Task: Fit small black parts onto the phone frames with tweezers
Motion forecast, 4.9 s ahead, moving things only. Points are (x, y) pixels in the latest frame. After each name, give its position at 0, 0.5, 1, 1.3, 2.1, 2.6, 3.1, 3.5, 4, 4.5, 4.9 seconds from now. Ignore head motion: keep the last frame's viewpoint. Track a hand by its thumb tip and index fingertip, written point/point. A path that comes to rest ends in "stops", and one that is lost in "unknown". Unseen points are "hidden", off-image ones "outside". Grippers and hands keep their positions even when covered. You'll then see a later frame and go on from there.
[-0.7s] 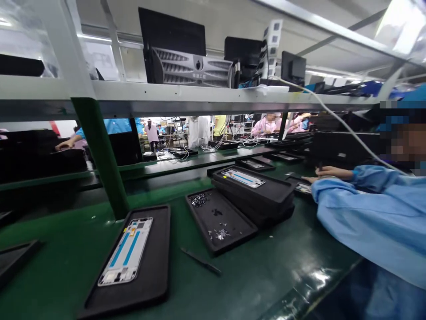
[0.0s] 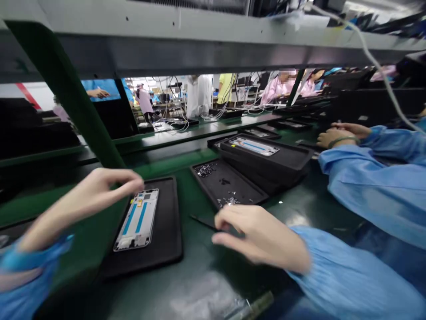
black tweezers: (205, 218) (203, 211) (217, 170) (226, 173) (210, 169) (211, 168) (181, 179) (180, 182) (180, 184) (180, 189) (179, 191)
black tray with phone frame: (144, 224) (148, 247) (202, 252) (188, 251) (190, 240) stops

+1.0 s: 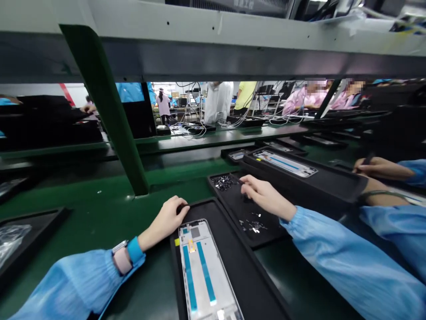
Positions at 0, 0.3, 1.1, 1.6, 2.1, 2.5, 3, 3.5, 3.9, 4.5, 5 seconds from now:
black tweezers: (238, 181) (247, 185) (229, 178) (229, 177) (197, 187) (197, 191) (197, 193) (196, 198) (195, 200) (195, 219) (190, 226)
black tray with phone frame: (213, 271) (198, 267) (208, 265) stops
small black part: hidden hidden hidden hidden hidden (187, 200) (187, 204) (186, 208) (187, 208) (188, 228) hidden
left hand: (188, 203)/(188, 205) (179, 210)/(182, 208) (187, 208)/(190, 208) (190, 207)/(189, 209) (187, 202)/(188, 202) (187, 202)/(186, 208) (187, 204)/(186, 210) (185, 206)/(186, 213) (186, 208)/(188, 214) (183, 229)/(187, 230) (182, 229)/(187, 229)
right hand: (244, 184)/(239, 183) (249, 191)/(247, 194) (223, 181)/(222, 182) (223, 180)/(224, 183) (196, 193)/(194, 197) (189, 201)/(187, 203) (187, 205)/(187, 204) (189, 205)/(188, 208) (192, 207)/(189, 208) (197, 226)/(194, 229) (196, 229)/(194, 229)

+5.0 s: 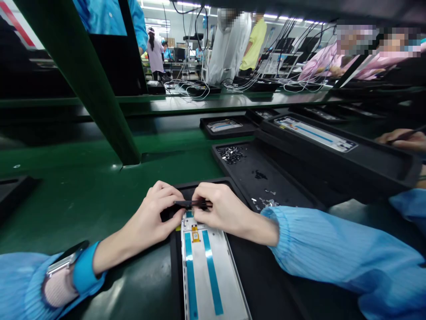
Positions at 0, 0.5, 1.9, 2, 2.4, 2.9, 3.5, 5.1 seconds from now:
black tweezers: (192, 204) (196, 190) (212, 179) (211, 179) (210, 180) (207, 186) (210, 184) hidden
black tray with phone frame: (227, 126) (227, 126) (227, 126) (227, 126) (227, 126) (227, 126) (227, 126) (198, 125)
right hand: (198, 207)/(196, 207) (198, 204)/(199, 206) (194, 192)/(200, 192) (195, 191)/(200, 191) (195, 190)/(200, 190) (192, 196)/(196, 200) (194, 193)/(199, 197) (166, 136)/(169, 132)

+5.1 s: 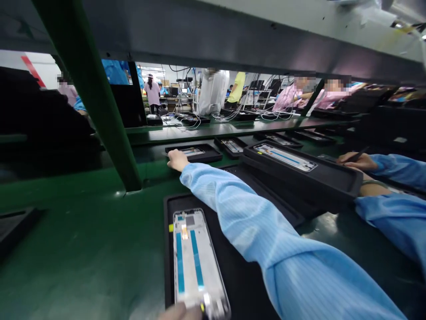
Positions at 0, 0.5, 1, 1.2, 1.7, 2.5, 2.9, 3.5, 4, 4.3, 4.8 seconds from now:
black tweezers: hidden hidden hidden (257, 189) (238, 169) (231, 180) (216, 181) (197, 214) (199, 220) (199, 224) (198, 232)
black tray with phone frame: hidden (177, 174) (155, 159) stops
black tray with phone frame: (194, 153) (181, 147) (195, 261) (208, 264) (222, 269) stops
small black part: hidden hidden hidden hidden hidden hidden (205, 199) (185, 225) (189, 228) stops
right hand: (166, 163)/(168, 159) (196, 167)/(199, 165) unknown

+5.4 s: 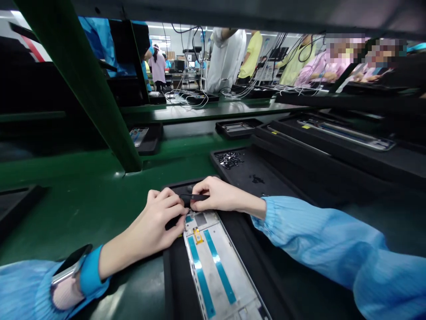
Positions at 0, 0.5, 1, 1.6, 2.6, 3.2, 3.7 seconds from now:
black tweezers: (194, 196) (195, 187) (204, 183) (197, 193) (203, 189) (201, 190) (217, 170)
right hand: (195, 207)/(196, 209) (191, 198)/(193, 202) (188, 195)/(193, 194) (186, 204)/(190, 206) (191, 200)/(195, 202) (190, 200)/(194, 202) (205, 171)/(209, 176)

